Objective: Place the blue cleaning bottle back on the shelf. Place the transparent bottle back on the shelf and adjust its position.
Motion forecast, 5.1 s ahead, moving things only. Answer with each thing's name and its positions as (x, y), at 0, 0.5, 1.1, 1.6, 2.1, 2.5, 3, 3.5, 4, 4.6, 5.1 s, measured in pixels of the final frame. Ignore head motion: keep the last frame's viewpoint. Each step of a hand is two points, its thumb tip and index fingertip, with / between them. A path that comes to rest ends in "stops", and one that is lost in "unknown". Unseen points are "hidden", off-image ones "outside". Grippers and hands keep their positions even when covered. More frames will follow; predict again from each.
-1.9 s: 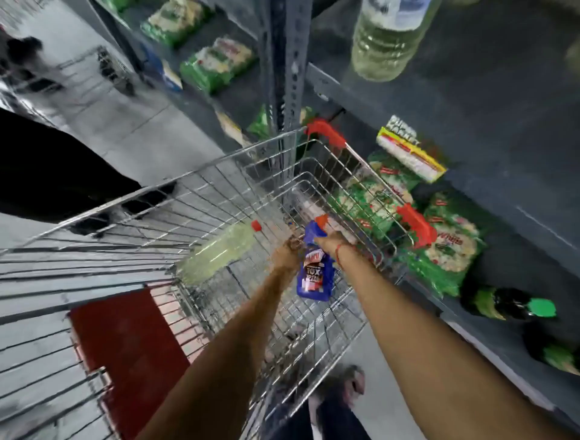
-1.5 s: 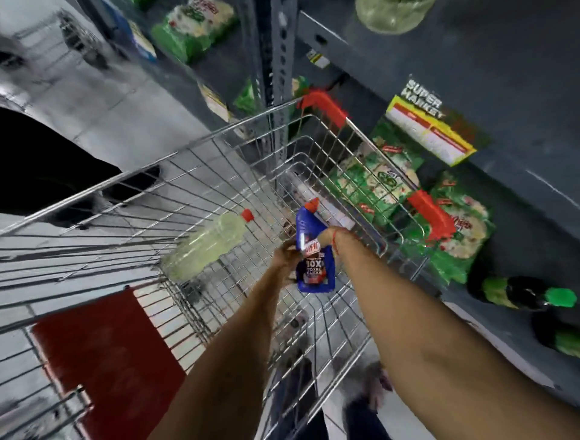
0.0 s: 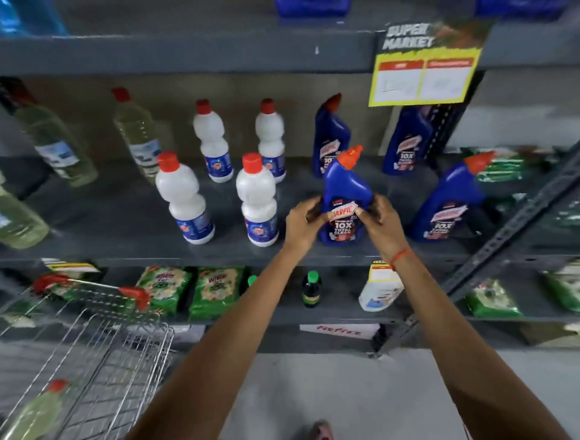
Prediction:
clear bottle of yellowish liquid with red cap: (36, 415) (36, 415) (36, 415) (36, 415) (27, 436) (25, 424) outside (66, 198) (104, 195) (109, 194) (111, 191)
left hand: (329, 216)/(320, 200) (334, 214)/(321, 196) (100, 268)/(101, 254) outside outside outside/(34, 438) outside (68, 249)/(60, 212) (98, 236)/(93, 201) (103, 240)/(100, 200) (36, 230)/outside
right hand: (357, 212)/(361, 200) (355, 204)/(361, 192) (131, 251)/(134, 229) (6, 389)/(14, 377) (31, 413)/(51, 411) (29, 401)/(38, 412) outside (71, 232)/(72, 192) (106, 227)/(119, 192) (105, 226)/(122, 191) (92, 240)/(120, 208)

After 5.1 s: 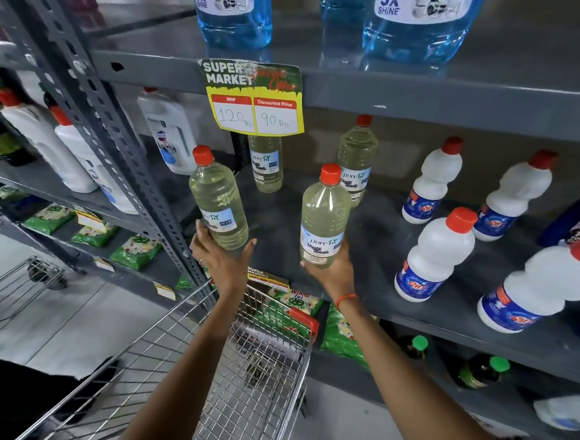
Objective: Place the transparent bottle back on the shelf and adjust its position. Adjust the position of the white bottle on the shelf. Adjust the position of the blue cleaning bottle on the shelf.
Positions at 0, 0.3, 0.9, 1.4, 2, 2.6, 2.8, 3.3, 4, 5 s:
clear bottle of yellowish liquid with red cap: (324, 217) (333, 219) (334, 220) (334, 219) (332, 219) (312, 223) stops
white bottle with red cap and blue label: (435, 255) (435, 255) (435, 255) (435, 255) (435, 255) (424, 250) (415, 249) (417, 252) (429, 255) (429, 255)
white bottle with red cap and blue label: (531, 288) (531, 288) (531, 288) (531, 288) (531, 288) (528, 281) (515, 277) (519, 280) (529, 283) (529, 283)
left hand: (255, 242)/(201, 222) (249, 238)/(206, 221) (247, 243)/(214, 225) (246, 242)/(215, 226) (262, 250)/(202, 233) (449, 302)/(394, 260) (437, 295)/(404, 272) (444, 299)/(399, 262) outside outside
right hand: (301, 265)/(328, 236) (305, 263)/(333, 240) (305, 264)/(335, 243) (304, 264)/(334, 241) (304, 256)/(354, 234) (489, 316)/(559, 306) (488, 320)/(524, 302) (488, 318)/(530, 299) outside outside

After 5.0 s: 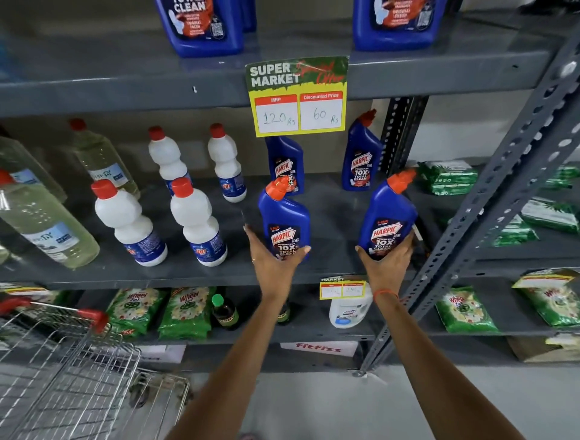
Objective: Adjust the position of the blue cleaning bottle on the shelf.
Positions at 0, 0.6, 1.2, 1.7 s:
left hand: (310, 248)/(252, 224) (317, 240)/(261, 234) stops
right hand: (356, 247)/(411, 232) (357, 250)/(410, 235) (350, 235)/(410, 238) (353, 243)/(413, 236)

